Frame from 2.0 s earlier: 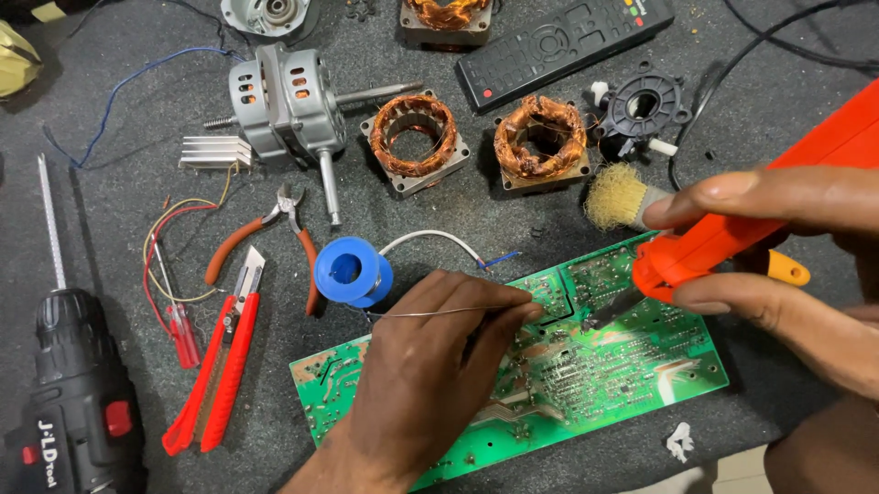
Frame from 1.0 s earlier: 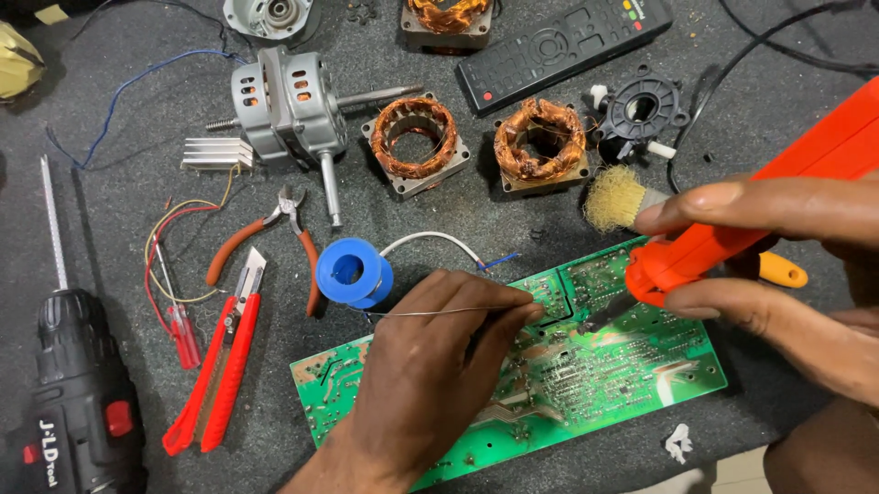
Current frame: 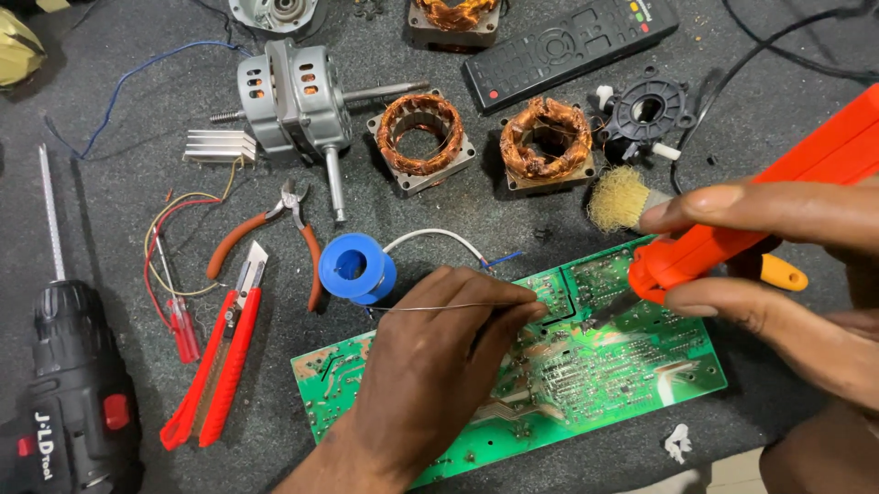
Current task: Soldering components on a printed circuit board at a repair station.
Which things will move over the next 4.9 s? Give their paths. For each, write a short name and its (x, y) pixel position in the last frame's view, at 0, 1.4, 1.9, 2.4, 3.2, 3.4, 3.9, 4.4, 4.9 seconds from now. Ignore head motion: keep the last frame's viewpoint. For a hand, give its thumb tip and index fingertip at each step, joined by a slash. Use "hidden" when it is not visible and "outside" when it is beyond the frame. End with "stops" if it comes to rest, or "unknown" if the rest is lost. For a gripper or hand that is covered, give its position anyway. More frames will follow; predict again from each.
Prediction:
right hand: (674, 307)/(697, 204) (684, 322)/(700, 175) (685, 299)/(700, 176) (683, 292)/(704, 182) (684, 296)/(708, 186) (693, 300)/(716, 186) (702, 302)/(716, 184) (694, 300)/(714, 186) (692, 300)/(715, 185)

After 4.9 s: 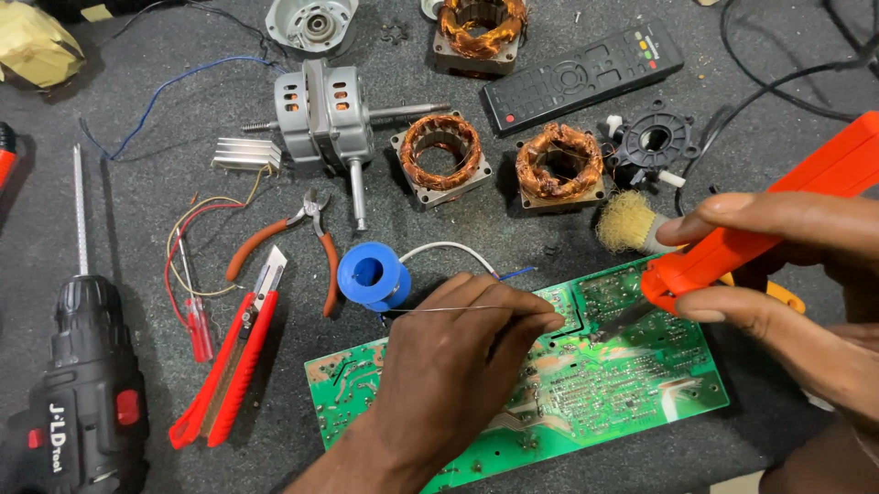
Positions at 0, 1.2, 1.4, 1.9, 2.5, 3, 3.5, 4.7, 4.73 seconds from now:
right hand: (701, 313)/(724, 204) (704, 310)/(727, 199) (711, 309)/(718, 198) (705, 305)/(716, 205) (702, 309)/(714, 205) (694, 305)/(721, 199) (697, 302)/(719, 198) (688, 296)/(715, 191) (686, 296)/(713, 192)

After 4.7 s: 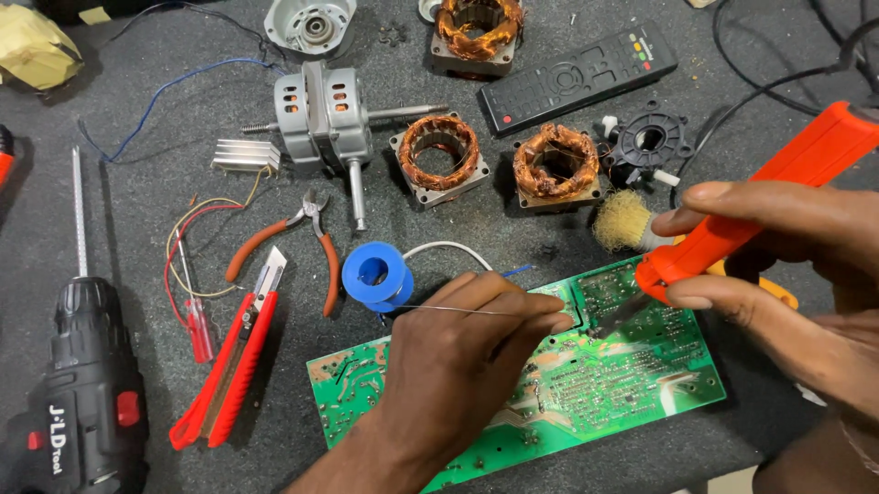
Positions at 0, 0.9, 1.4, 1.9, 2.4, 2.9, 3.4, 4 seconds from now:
orange soldering iron: (720, 236) (719, 236) (732, 244) (733, 249) (727, 246) (726, 252) (729, 267) (728, 261)
left hand: (565, 322)/(560, 313) (564, 322)/(566, 317) (565, 317)/(567, 315) (549, 306)/(554, 311) (556, 307)/(555, 312) stops
right hand: (680, 293)/(705, 190) (681, 293)/(708, 187) (710, 307)/(724, 194) (716, 314)/(735, 200) (699, 308)/(727, 203) (692, 316)/(718, 211) (710, 340)/(719, 228) (689, 321)/(712, 224)

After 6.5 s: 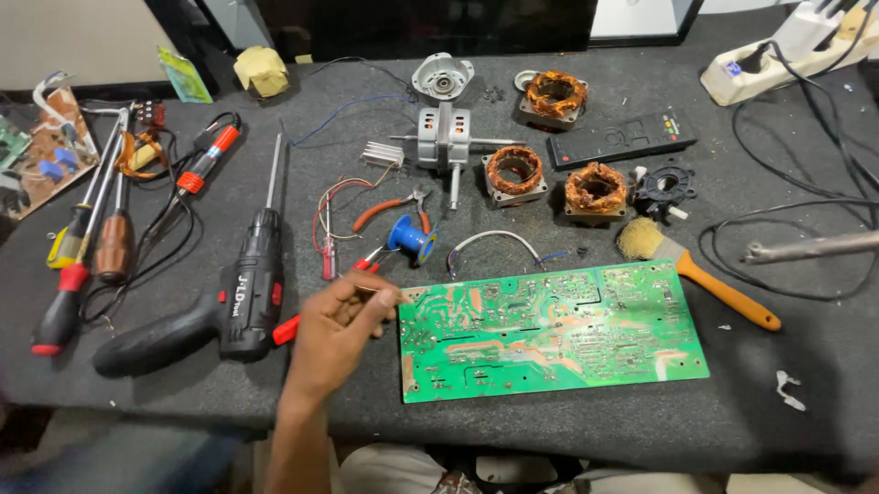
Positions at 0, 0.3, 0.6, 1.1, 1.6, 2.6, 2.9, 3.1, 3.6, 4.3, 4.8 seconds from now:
orange soldering iron: hidden (772, 126) (617, 21) (526, 18) (487, 56) (496, 68) (502, 64) (497, 67) (496, 61) (490, 61) (487, 77)

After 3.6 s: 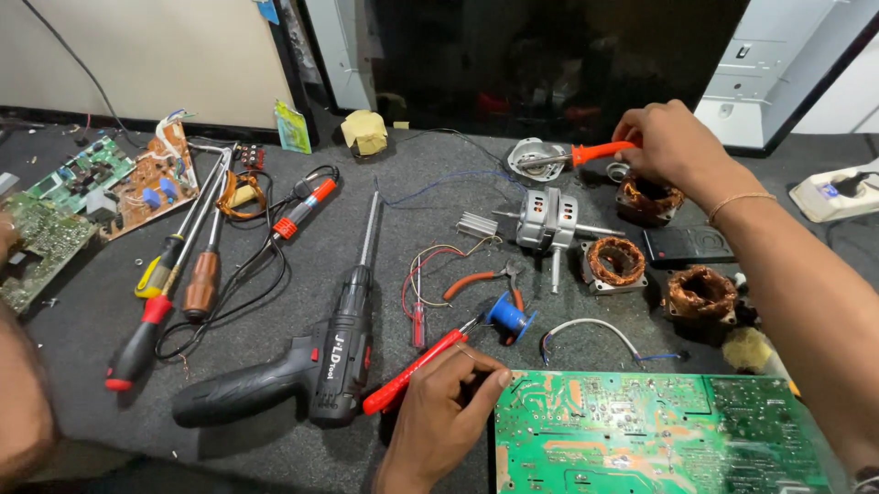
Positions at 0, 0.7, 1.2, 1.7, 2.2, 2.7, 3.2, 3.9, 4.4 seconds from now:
orange soldering iron: (595, 151) (597, 153) (591, 167) (596, 164) (600, 163) (592, 170) (594, 174) (603, 171) (603, 171)
right hand: (622, 156)/(622, 141) (627, 153)/(631, 145) (619, 175)/(623, 160) (632, 168)/(641, 158) (697, 163)/(687, 160) (662, 185)/(664, 177) (673, 200)/(673, 185) (766, 234)/(765, 216) (843, 481)/(832, 461)

